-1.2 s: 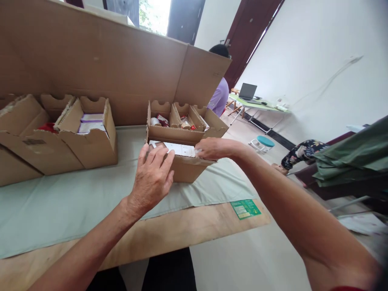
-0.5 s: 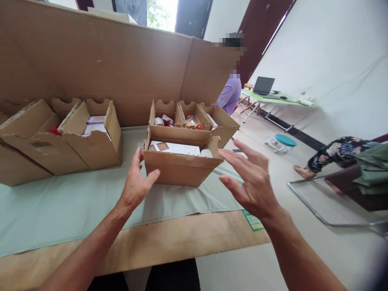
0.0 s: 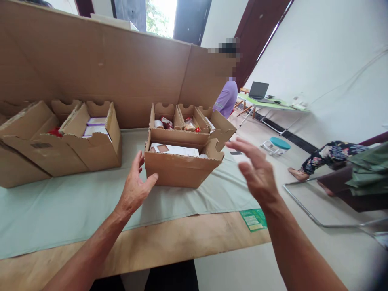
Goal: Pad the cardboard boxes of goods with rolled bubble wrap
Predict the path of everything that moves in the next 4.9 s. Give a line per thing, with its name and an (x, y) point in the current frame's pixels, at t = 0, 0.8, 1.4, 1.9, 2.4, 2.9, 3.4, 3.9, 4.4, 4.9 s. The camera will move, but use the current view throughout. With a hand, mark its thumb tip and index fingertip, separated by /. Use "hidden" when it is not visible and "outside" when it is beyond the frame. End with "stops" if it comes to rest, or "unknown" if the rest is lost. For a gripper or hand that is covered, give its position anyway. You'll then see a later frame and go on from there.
cardboard box with white carton: (182, 161) (136, 165) (123, 189) (142, 186) (141, 163) (143, 152) (130, 151) (137, 136) (136, 126) (136, 126)
left hand: (156, 172)/(143, 149) (100, 194)/(98, 171) (84, 198)/(89, 182) (120, 209)/(108, 187) (120, 192)/(121, 169) (133, 186)/(125, 160) (124, 188)/(113, 166) (134, 160)/(127, 148) (135, 163)/(129, 151) (108, 228)/(115, 212)
right hand: (234, 161)/(227, 146) (167, 185)/(177, 162) (156, 224)/(167, 194) (159, 214)/(164, 191) (153, 193)/(156, 179) (152, 187)/(157, 172) (143, 182)/(147, 163) (156, 176)/(153, 167) (153, 178)/(149, 174) (103, 139)/(98, 119)

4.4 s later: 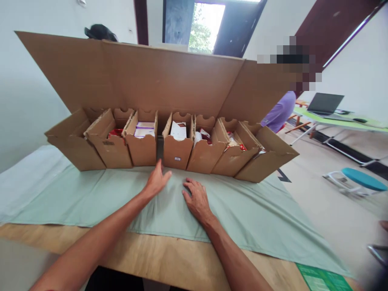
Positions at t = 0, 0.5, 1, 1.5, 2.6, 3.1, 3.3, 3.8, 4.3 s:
cardboard box with purple-white packs: (142, 139) (142, 139) (144, 173) (189, 214) (205, 169) stops
bubble wrap sheet: hidden hidden hidden hidden (0, 183) (4, 180) outside (111, 244) (172, 235)
left hand: (170, 173)/(165, 160) (142, 231)/(149, 216) (120, 219)/(119, 204) (146, 231)/(140, 200) (12, 208)/(15, 197) outside outside (76, 245)/(110, 210) outside
right hand: (185, 191)/(181, 186) (150, 147)/(149, 129) (176, 194)/(174, 198) (228, 268)/(231, 227) unknown

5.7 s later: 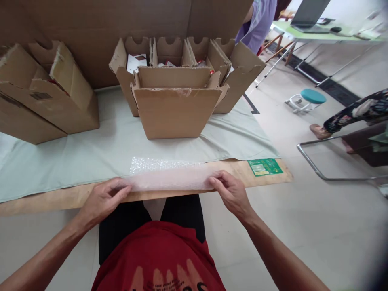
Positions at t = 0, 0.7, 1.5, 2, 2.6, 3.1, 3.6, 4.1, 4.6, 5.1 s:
cardboard box with purple-white packs: (177, 105) (177, 105) (177, 105) (177, 105) (177, 105) (177, 105) (177, 105) (179, 111) (114, 133) (147, 144)
bubble wrap sheet: (172, 175) (172, 176) (176, 172) (190, 58) (178, 99) (177, 98) (101, 61) stops
left hand: (131, 187)/(131, 188) (136, 171)/(130, 164) (130, 160)/(130, 157) (119, 39)/(131, 55) (142, 89)/(146, 88) (158, 79)/(161, 86) (152, 58)/(154, 58) (158, 102)/(149, 93) (84, 153)/(72, 136) (118, 171)/(92, 153)
right hand: (210, 177)/(209, 182) (207, 174)/(209, 163) (221, 162)/(218, 151) (257, 39)/(253, 41) (214, 88)/(200, 92) (206, 84)/(197, 93) (222, 63)/(213, 73) (201, 102)/(205, 94) (156, 133)/(167, 103) (177, 143)/(180, 124)

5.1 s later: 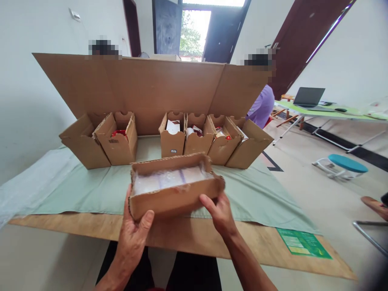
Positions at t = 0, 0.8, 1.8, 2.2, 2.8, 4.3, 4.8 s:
cardboard box with purple-white packs: (175, 189) (134, 165) (150, 134) stops
cardboard box with red packets: (118, 139) (118, 139) (118, 139) (118, 139) (141, 179) (214, 161) (214, 161)
left hand: (149, 208)/(131, 187) (156, 210)/(138, 190) (154, 189)/(156, 178) (141, 203)/(147, 195) (106, 199)/(94, 189) (48, 188)/(41, 181) (39, 178)/(30, 176)
right hand: (200, 193)/(202, 176) (156, 152)/(154, 144) (161, 164)/(161, 171) (131, 147)/(131, 131) (174, 172)/(172, 175) unknown

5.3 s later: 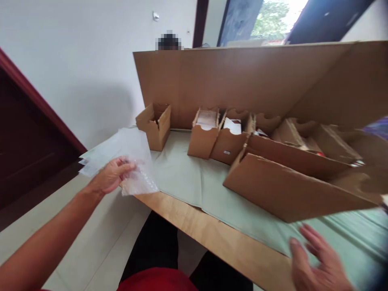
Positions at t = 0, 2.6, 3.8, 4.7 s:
cardboard box with red packets: (297, 182) (283, 187) (283, 179) (283, 179)
bubble wrap sheet: (135, 162) (239, 191) (224, 227) (234, 229)
right hand: (278, 236)/(279, 224) (325, 203)/(317, 202) (234, 280)/(243, 250) (263, 256)/(257, 256)

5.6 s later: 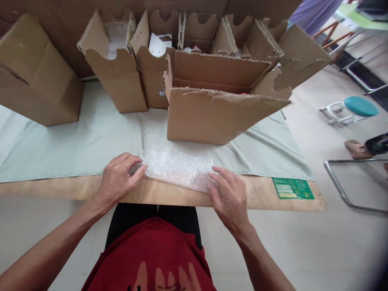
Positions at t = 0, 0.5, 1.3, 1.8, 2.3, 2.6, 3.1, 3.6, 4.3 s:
bubble wrap sheet: (178, 168) (179, 174) (171, 184) (173, 185) (171, 200) (185, 184) (169, 191) (187, 192) (197, 175)
left hand: (142, 165)/(141, 165) (146, 172)/(144, 175) (142, 202)/(142, 184) (146, 208)/(147, 195) (133, 208)/(143, 205) (155, 178)/(154, 180) (156, 195)/(147, 193) (151, 208)/(152, 195) (177, 178)/(181, 162)
right hand: (209, 182)/(206, 174) (212, 171)/(212, 164) (197, 162)/(198, 153) (203, 169)/(203, 157) (217, 183)/(211, 183) (222, 159)/(221, 155) (187, 183)/(183, 173) (189, 210)/(177, 199) (191, 204)/(194, 188)

